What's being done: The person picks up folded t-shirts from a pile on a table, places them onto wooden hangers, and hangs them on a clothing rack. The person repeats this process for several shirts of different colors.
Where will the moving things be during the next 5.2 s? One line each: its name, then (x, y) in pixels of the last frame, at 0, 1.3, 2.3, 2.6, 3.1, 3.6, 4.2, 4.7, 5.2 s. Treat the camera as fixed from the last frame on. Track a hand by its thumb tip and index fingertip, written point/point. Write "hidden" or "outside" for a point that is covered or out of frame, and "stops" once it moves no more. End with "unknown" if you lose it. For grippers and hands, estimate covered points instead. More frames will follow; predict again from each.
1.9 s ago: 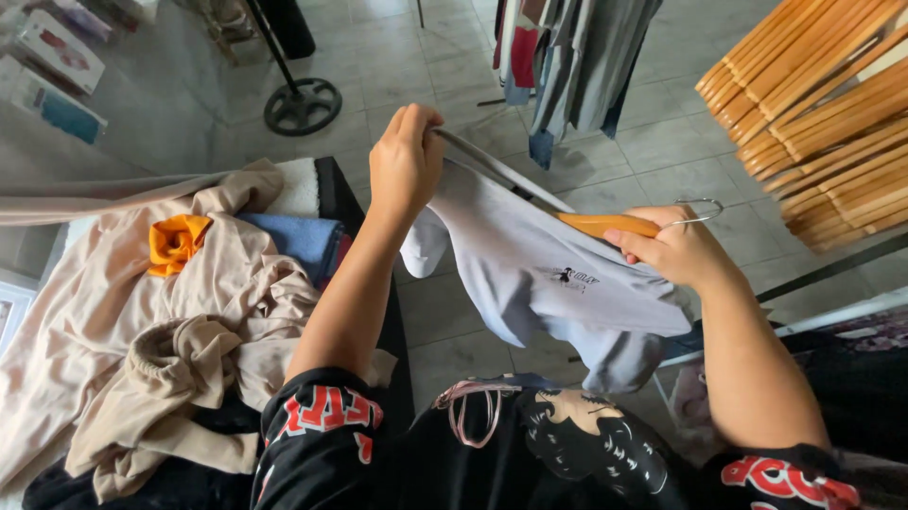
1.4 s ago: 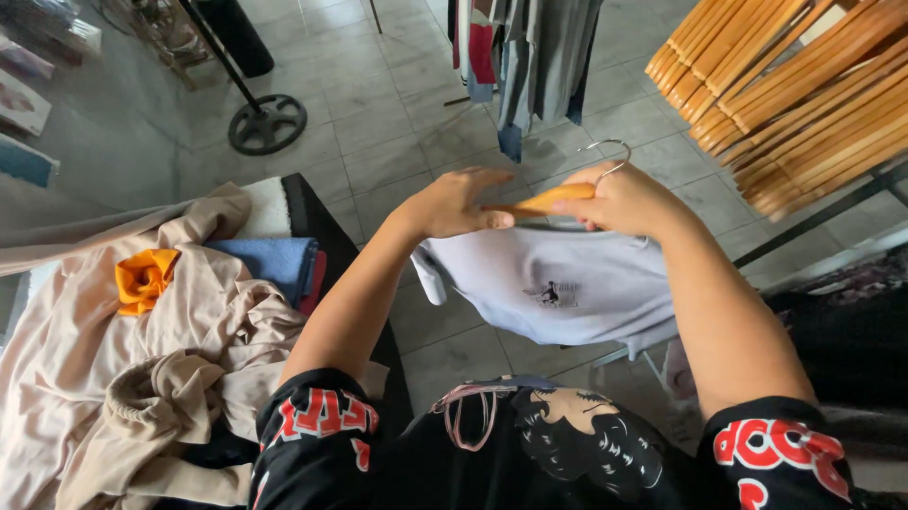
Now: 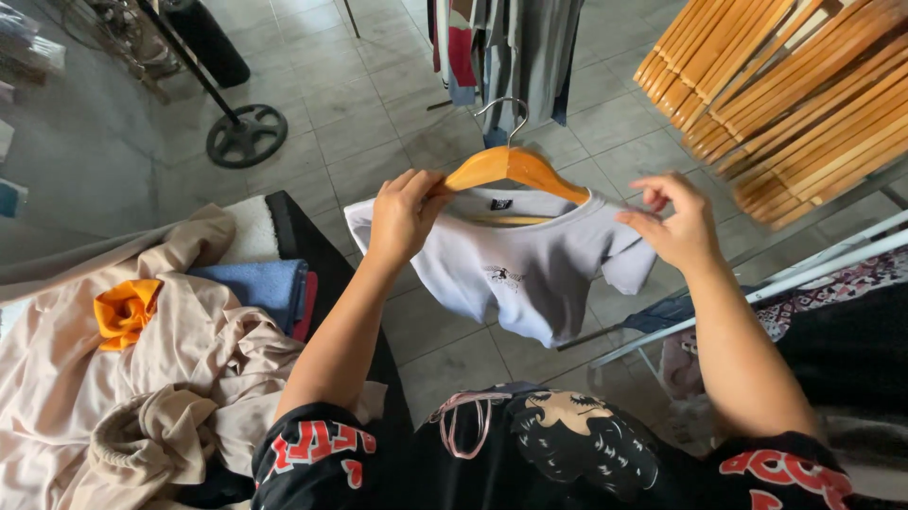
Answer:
light lavender t-shirt with blue print: (511, 269) (526, 238) (495, 157) (537, 112) (531, 100) (564, 42) outside outside outside
wooden hanger: (508, 164) (490, 124) (507, 58) (521, 46) outside outside outside outside outside
left hand: (451, 199)/(444, 182) (470, 179)/(461, 137) (473, 119)/(473, 117) (496, 113)/(494, 101) (496, 67)/(495, 58) outside outside outside (680, 14)/(673, 35)
right hand: (613, 214)/(632, 201) (495, 156)/(497, 156) (528, 24)/(517, 19) outside outside (581, 88)/(570, 93) (622, 153)/(606, 162) (615, 141)/(597, 150) (594, 177)/(582, 183)

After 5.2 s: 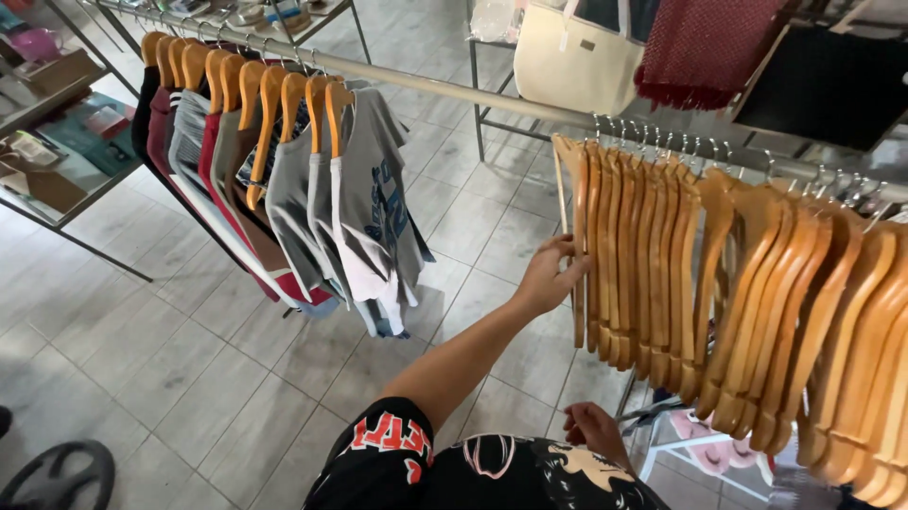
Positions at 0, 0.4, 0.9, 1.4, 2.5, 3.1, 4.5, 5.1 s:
wooden hanger: (573, 184) (540, 196) (459, 310) outside outside outside outside outside
left hand: (589, 254)/(587, 265) (546, 208)/(553, 214) (467, 322)/(469, 333) outside outside outside unknown
right hand: (576, 403)/(564, 411) (581, 414)/(571, 421) (565, 418)/(559, 425) (564, 474)/(549, 425) outside outside outside outside

